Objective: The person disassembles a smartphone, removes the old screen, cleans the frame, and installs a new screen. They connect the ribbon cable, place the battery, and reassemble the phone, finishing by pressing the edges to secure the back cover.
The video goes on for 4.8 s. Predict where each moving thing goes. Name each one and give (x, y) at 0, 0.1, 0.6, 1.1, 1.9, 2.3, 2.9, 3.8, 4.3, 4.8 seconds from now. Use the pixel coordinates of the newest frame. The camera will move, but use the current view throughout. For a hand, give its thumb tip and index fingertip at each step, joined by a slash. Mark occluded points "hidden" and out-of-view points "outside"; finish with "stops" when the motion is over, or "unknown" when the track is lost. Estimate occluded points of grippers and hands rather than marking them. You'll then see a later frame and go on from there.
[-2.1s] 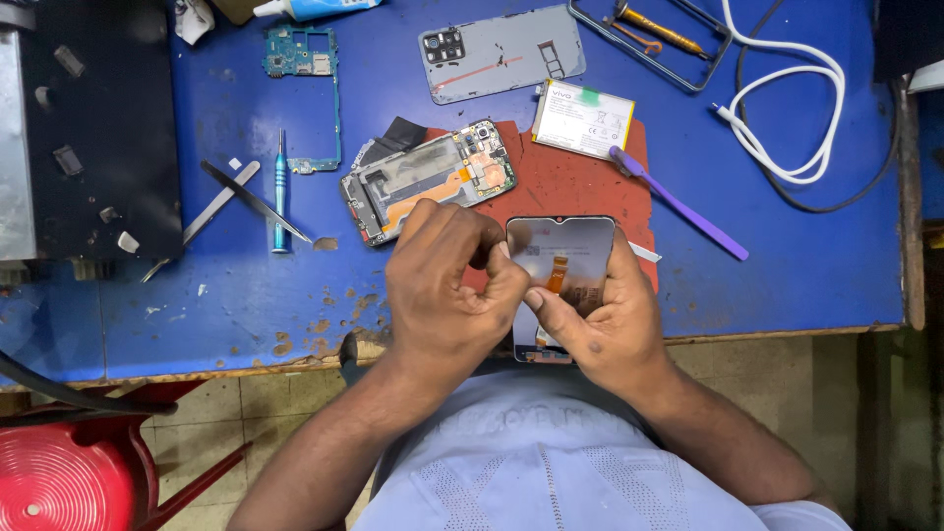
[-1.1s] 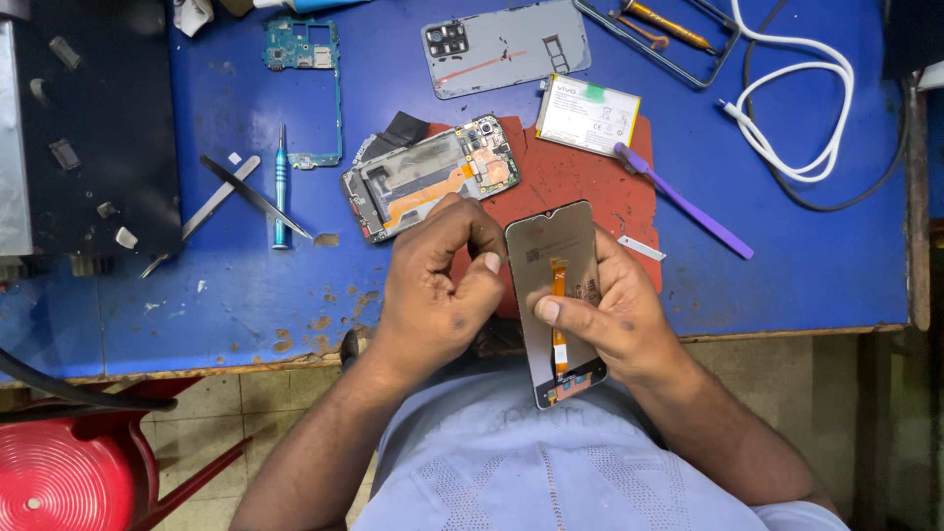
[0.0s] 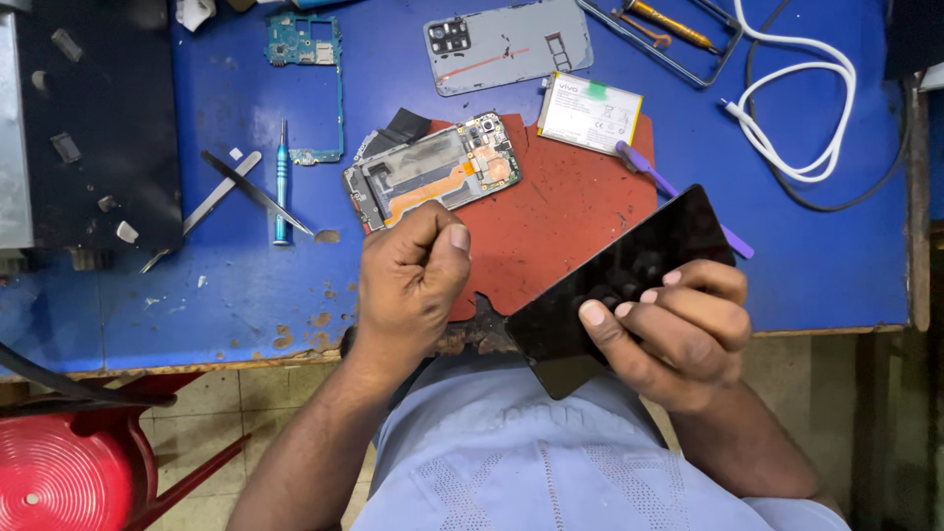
black phone screen with orange ribbon cable: (619, 289) (616, 289) (617, 278) (602, 279) (649, 204) (663, 203) (669, 195) (750, 167) (661, 210) (613, 221)
phone chassis with circuit board: (432, 174) (432, 174) (432, 174) (432, 174) (446, 178) (461, 162) (422, 209) (449, 215) (430, 208) (443, 221)
left hand: (460, 232)/(454, 260) (467, 235)/(460, 245) (489, 291)/(508, 273) (494, 279)/(494, 299) (467, 233)/(450, 115) (490, 223)/(436, 116) (349, 190)/(431, 144) (372, 229)/(433, 143) (433, 275)/(380, 126) (454, 306)/(398, 139)
right hand: (594, 296)/(573, 316) (596, 294)/(571, 315) (587, 289)/(571, 299) (567, 297)/(559, 292) (659, 214)/(645, 151) (743, 198)/(642, 162) (752, 185)/(647, 156) (727, 241)/(757, 144) (621, 305)/(688, 191) (582, 316)/(627, 210)

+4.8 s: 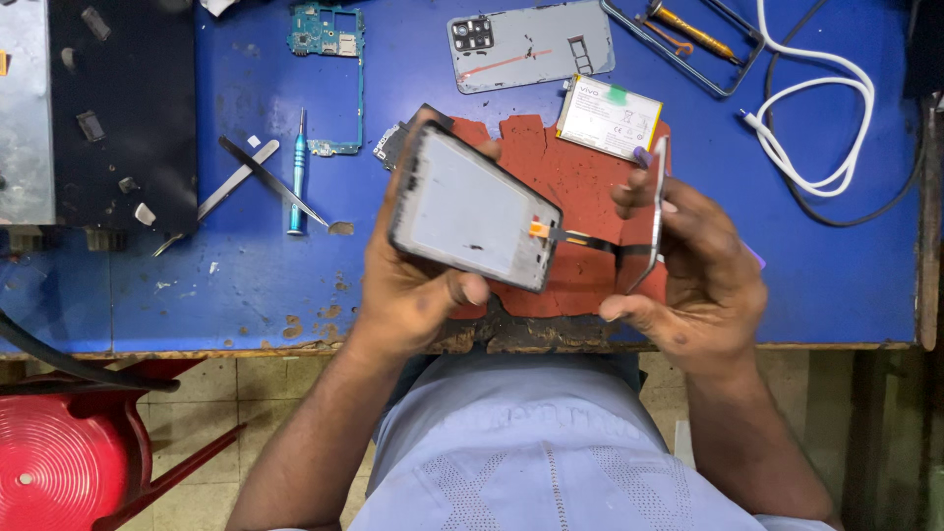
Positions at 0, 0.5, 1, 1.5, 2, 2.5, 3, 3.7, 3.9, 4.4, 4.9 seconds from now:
black phone screen with orange ribbon cable: (643, 221) (533, 225) (525, 220) (509, 220) (498, 242) (490, 245) (491, 242) (476, 229) (475, 229) hidden hidden
phone chassis with circuit board: (475, 211) (515, 222) (506, 218) (485, 219) (494, 246) (487, 248) (488, 245) (474, 232) (473, 232) (481, 245) (464, 262)
left hand: (481, 298)/(427, 128) (550, 321)/(502, 159) (546, 309)/(506, 150) (521, 297)/(493, 145) (501, 251)/(486, 149) (477, 216)/(476, 146) (465, 206)/(467, 137) (444, 187)/(436, 133) (445, 181)/(437, 128) (397, 223)/(419, 127) (380, 232)/(465, 148)
right hand: (603, 316)/(659, 210) (538, 317)/(559, 224) (525, 314)/(543, 226) (511, 322)/(527, 230) (502, 309)/(506, 245) (579, 287)/(580, 242) (578, 290)/(572, 274) (549, 290)/(544, 252) (550, 286)/(542, 251) (558, 301)/(539, 302) (507, 369)/(511, 334)

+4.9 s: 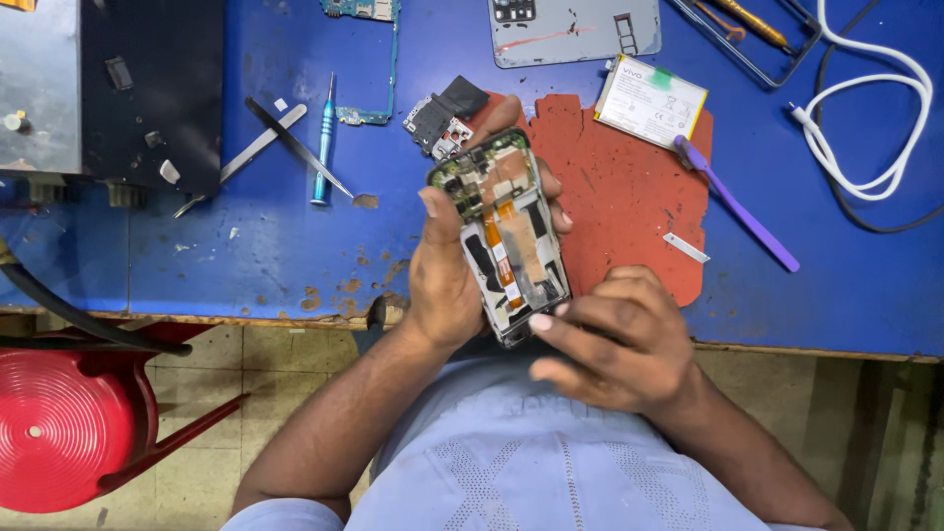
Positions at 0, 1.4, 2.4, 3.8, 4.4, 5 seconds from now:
phone chassis with circuit board: (501, 236) (529, 233) (514, 241) (521, 247) stops
left hand: (419, 198)/(506, 116) (491, 220)/(548, 146) (433, 186)/(525, 127) (445, 191)/(536, 137) stops
right hand: (531, 350)/(540, 315) (533, 270)/(528, 233) (554, 338)/(538, 313) (537, 317)/(522, 284) (522, 307)/(509, 266) (521, 289)/(506, 245)

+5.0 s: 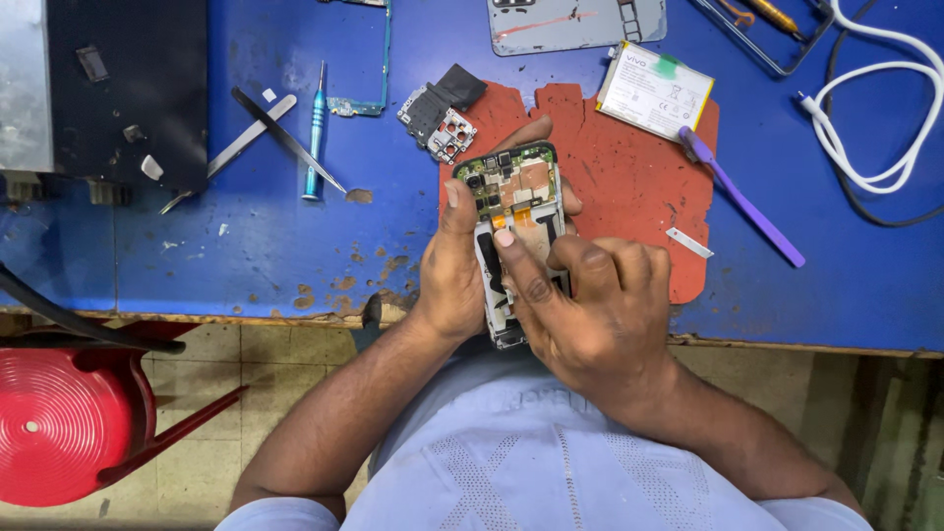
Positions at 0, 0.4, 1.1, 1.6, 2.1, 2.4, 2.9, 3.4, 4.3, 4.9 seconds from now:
phone chassis with circuit board: (513, 243) (514, 242) (518, 237) (533, 227) (536, 217) (527, 200) (524, 190) (521, 190) (521, 183) (516, 183)
left hand: (441, 182)/(537, 123) (440, 182)/(537, 130) (462, 174)/(525, 150) (518, 227)/(534, 163) (520, 199)/(543, 169) (512, 193)/(536, 159) (506, 191)/(532, 151) (501, 185)/(528, 145) (491, 183)/(524, 131) (511, 192)/(503, 129)
right hand: (517, 285)/(501, 240) (518, 271)/(501, 228) (549, 253)/(508, 215) (581, 233)/(527, 200) (605, 228)/(586, 189) (592, 267)/(593, 228) (565, 271)/(585, 230) (540, 275)/(548, 267) (528, 284)/(532, 267) (546, 282)/(555, 270)

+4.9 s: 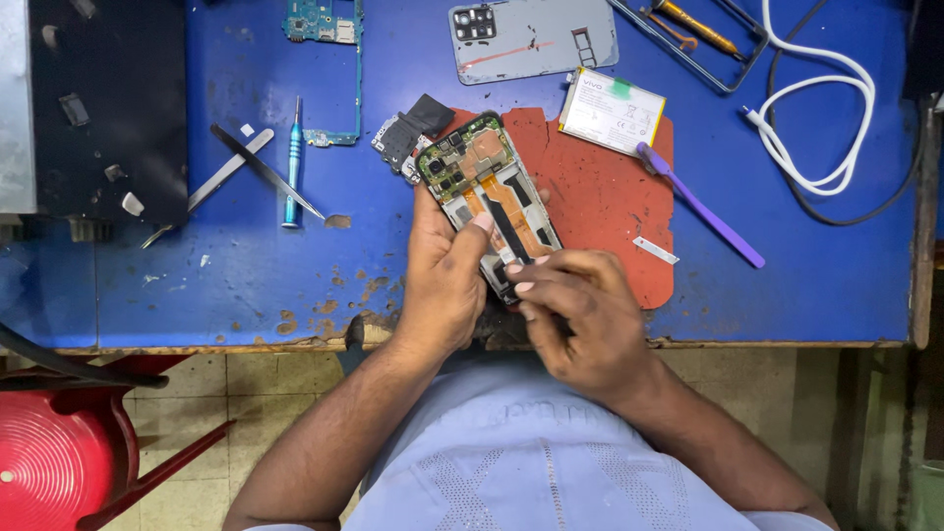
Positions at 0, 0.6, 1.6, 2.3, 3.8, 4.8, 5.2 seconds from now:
phone chassis with circuit board: (490, 204) (492, 207) (509, 200) (513, 198) (495, 232) (480, 225) (493, 240)
white phone battery with green tab: (611, 111) (615, 108) (734, 172) (540, 198) (519, 244) (502, 245) (510, 261)
left hand: (486, 213)/(475, 154) (482, 220)/(464, 149) (491, 228)/(465, 171) (504, 239)/(462, 158) (518, 240)/(487, 150) (503, 223)/(498, 152) (514, 239)/(517, 172)
right hand: (526, 297)/(531, 285) (620, 147)/(607, 89) (741, 193)/(768, 150) (562, 228)/(563, 210) (515, 303)/(525, 252) (500, 334)/(485, 289) (550, 307)/(540, 268)

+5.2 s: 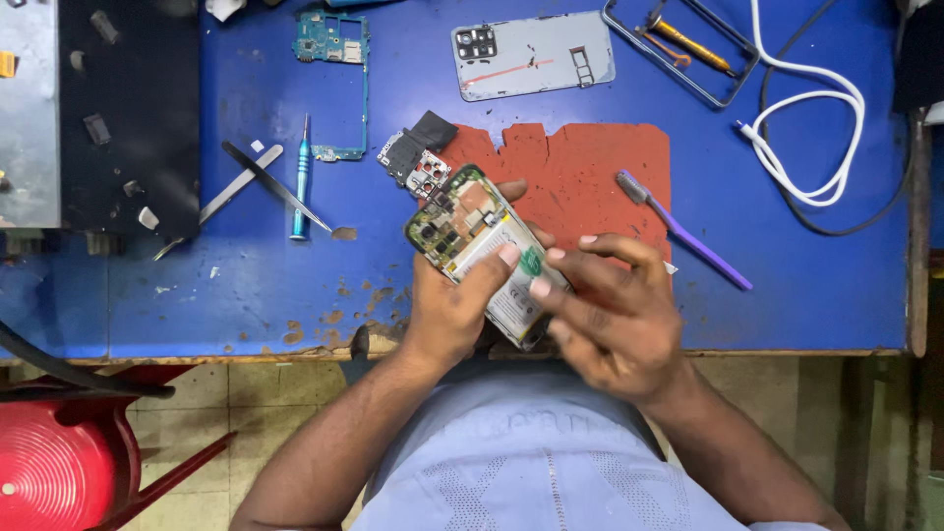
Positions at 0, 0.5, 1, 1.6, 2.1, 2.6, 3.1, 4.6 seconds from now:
black phone screen with orange ribbon cable: hidden hidden hidden hidden (518, 55) (549, 119) (546, 125) (552, 119)
phone chassis with circuit board: (488, 255) (500, 264) (497, 265) (482, 185) (531, 56) (565, 121) (563, 127) (570, 120)
white phone battery with green tab: (504, 276) (513, 290) (511, 293) (509, 210) hidden hidden hidden hidden
left hand: (508, 254)/(511, 189) (520, 265)/(529, 204) (516, 268)/(526, 205) (509, 179)/(496, 106) (550, 100)/outside (570, 131)/(552, 53) (564, 126)/(560, 44) (570, 117)/(566, 36)
right hand: (545, 320)/(534, 283) (551, 265)/(510, 227) (548, 270)/(508, 226) (505, 286)/(530, 202) (581, 161)/(563, 97) (598, 145)/(593, 140) (589, 153)/(591, 150) (590, 144)/(590, 144)

